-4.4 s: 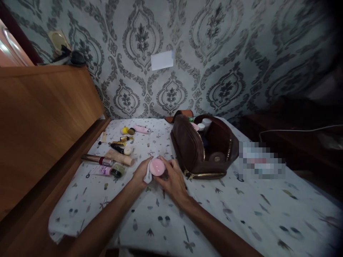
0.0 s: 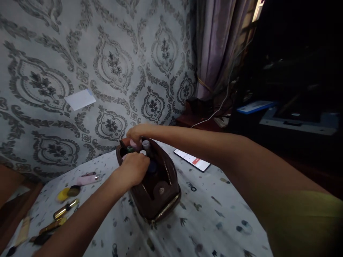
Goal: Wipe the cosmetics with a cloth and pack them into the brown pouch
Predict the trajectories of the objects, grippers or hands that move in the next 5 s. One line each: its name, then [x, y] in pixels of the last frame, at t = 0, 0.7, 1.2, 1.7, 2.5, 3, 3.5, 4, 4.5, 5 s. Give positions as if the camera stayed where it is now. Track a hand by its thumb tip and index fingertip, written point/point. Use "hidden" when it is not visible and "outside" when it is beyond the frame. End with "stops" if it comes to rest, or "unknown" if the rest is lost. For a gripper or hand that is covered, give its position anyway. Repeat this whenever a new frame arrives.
white cloth: hidden hidden hidden hidden [138, 157] [112, 161] [103, 186] [96, 209] [91, 249] outside
left hand: [143, 165]/[143, 167] [140, 165]/[142, 168] [140, 166]/[142, 169] [141, 165]/[142, 168] [144, 160]/[141, 165] [122, 143]/[121, 143] [112, 166]/[113, 167] [105, 185]/[108, 184] [101, 224]/[107, 226] [90, 244]/[95, 251]
right hand: [141, 147]/[139, 145] [142, 148]/[139, 144] [142, 150]/[138, 147] [142, 145]/[133, 136] unknown

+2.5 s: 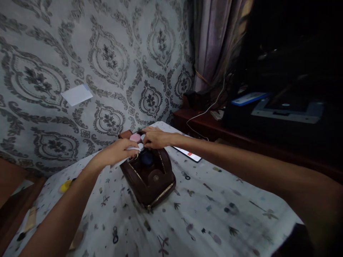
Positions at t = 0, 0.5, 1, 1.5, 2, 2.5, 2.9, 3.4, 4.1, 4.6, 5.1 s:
white cloth: [134, 148] [109, 152] [101, 174] [96, 195] [94, 229] [87, 246] [92, 249] [94, 242] hidden hidden outside
beige cosmetic tube: [49, 247] [49, 247] [49, 247] [49, 247] [49, 247] [49, 247] [49, 247] [49, 247] [49, 247] [37, 253] [54, 246]
left hand: [140, 152]/[137, 156] [118, 135]/[118, 136] [109, 156]/[110, 158] [103, 174]/[107, 174] [101, 208]/[107, 211] [93, 226]/[98, 232] [95, 230]/[102, 232] [97, 232]/[105, 224] [75, 248]/[89, 225] [58, 252]/[81, 231] outside

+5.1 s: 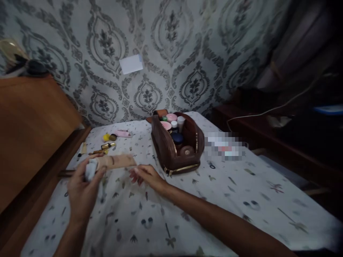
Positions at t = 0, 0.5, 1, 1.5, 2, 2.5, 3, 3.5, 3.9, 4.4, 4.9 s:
white cloth: [91, 171] [113, 203] [114, 174] [102, 176] [95, 173] [88, 170] [79, 166] [105, 182] [121, 199] [130, 209] [124, 195]
beige cosmetic tube: [114, 162] [132, 174] [129, 203] [128, 193] [125, 179] [124, 173] [122, 173] [123, 171] stops
silver bottle with red band: [66, 173] [66, 173] [66, 173] [66, 173] [71, 176] [76, 174] [89, 163] [120, 188] [126, 177] [128, 171] [136, 178]
left hand: [103, 164]/[98, 155] [119, 200]/[120, 191] [118, 172]/[115, 163] [101, 165]/[106, 163] [77, 180]/[90, 172] [82, 175]/[86, 167] [90, 154]/[90, 149] [112, 154]/[112, 154] [115, 168]/[124, 168] [125, 179]/[129, 174] [120, 172]/[126, 177]
right hand: [133, 168]/[129, 174] [129, 171]/[130, 169] [118, 192]/[117, 187] [121, 187]/[120, 186] [119, 180]/[119, 174] [122, 181]/[123, 176] [119, 186]/[116, 173] [118, 197]/[118, 193] [122, 197]/[127, 181] [126, 185]/[130, 174] [131, 177]/[128, 168]

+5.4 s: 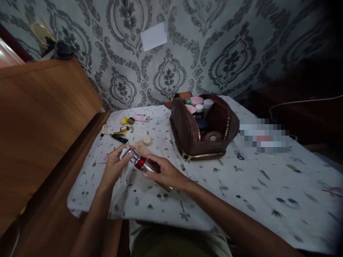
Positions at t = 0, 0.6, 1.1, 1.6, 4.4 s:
white cloth: [125, 158] [120, 172] [120, 171] [121, 170] hidden
silver bottle with red band: [146, 167] [141, 170] [140, 169] [139, 170] [208, 113]
left hand: [134, 152]/[135, 150] [128, 159]/[127, 163] [128, 166]/[130, 154] [130, 163]/[131, 162] unknown
right hand: [142, 175]/[138, 161] [142, 180]/[137, 163] [142, 179]/[136, 164] [140, 179]/[136, 166] [212, 119]/[207, 113]

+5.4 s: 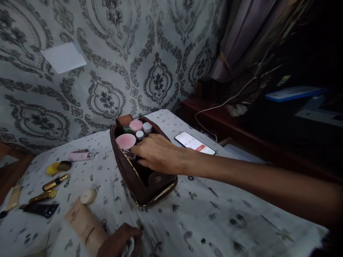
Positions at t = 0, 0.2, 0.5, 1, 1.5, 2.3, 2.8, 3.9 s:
white cloth: hidden hidden [102, 201] [111, 192] [106, 194] outside outside outside
beige cosmetic tube: [86, 225] [86, 225] [86, 225] [86, 225] [86, 225] [86, 225] [80, 229] [70, 235]
right hand: [140, 158]/[140, 157] [145, 141]/[143, 136] [166, 137]/[162, 129] [165, 144]/[160, 135] [167, 145]/[162, 134] outside/[88, 235] outside/[80, 237] [83, 249]/[83, 244]

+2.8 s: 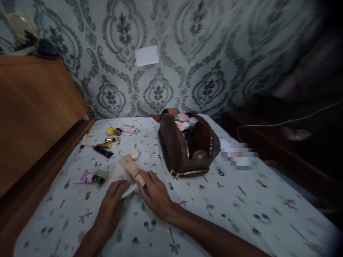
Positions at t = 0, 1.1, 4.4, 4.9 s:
white cloth: [129, 190] [113, 163] hidden hidden
beige cosmetic tube: [133, 170] [133, 168] [210, 132] [192, 138]
left hand: [120, 196]/[132, 184] [113, 149]/[117, 152] unknown
right hand: [142, 186]/[138, 172] [154, 172]/[145, 174] [208, 134]/[208, 132] [200, 140]/[195, 136]

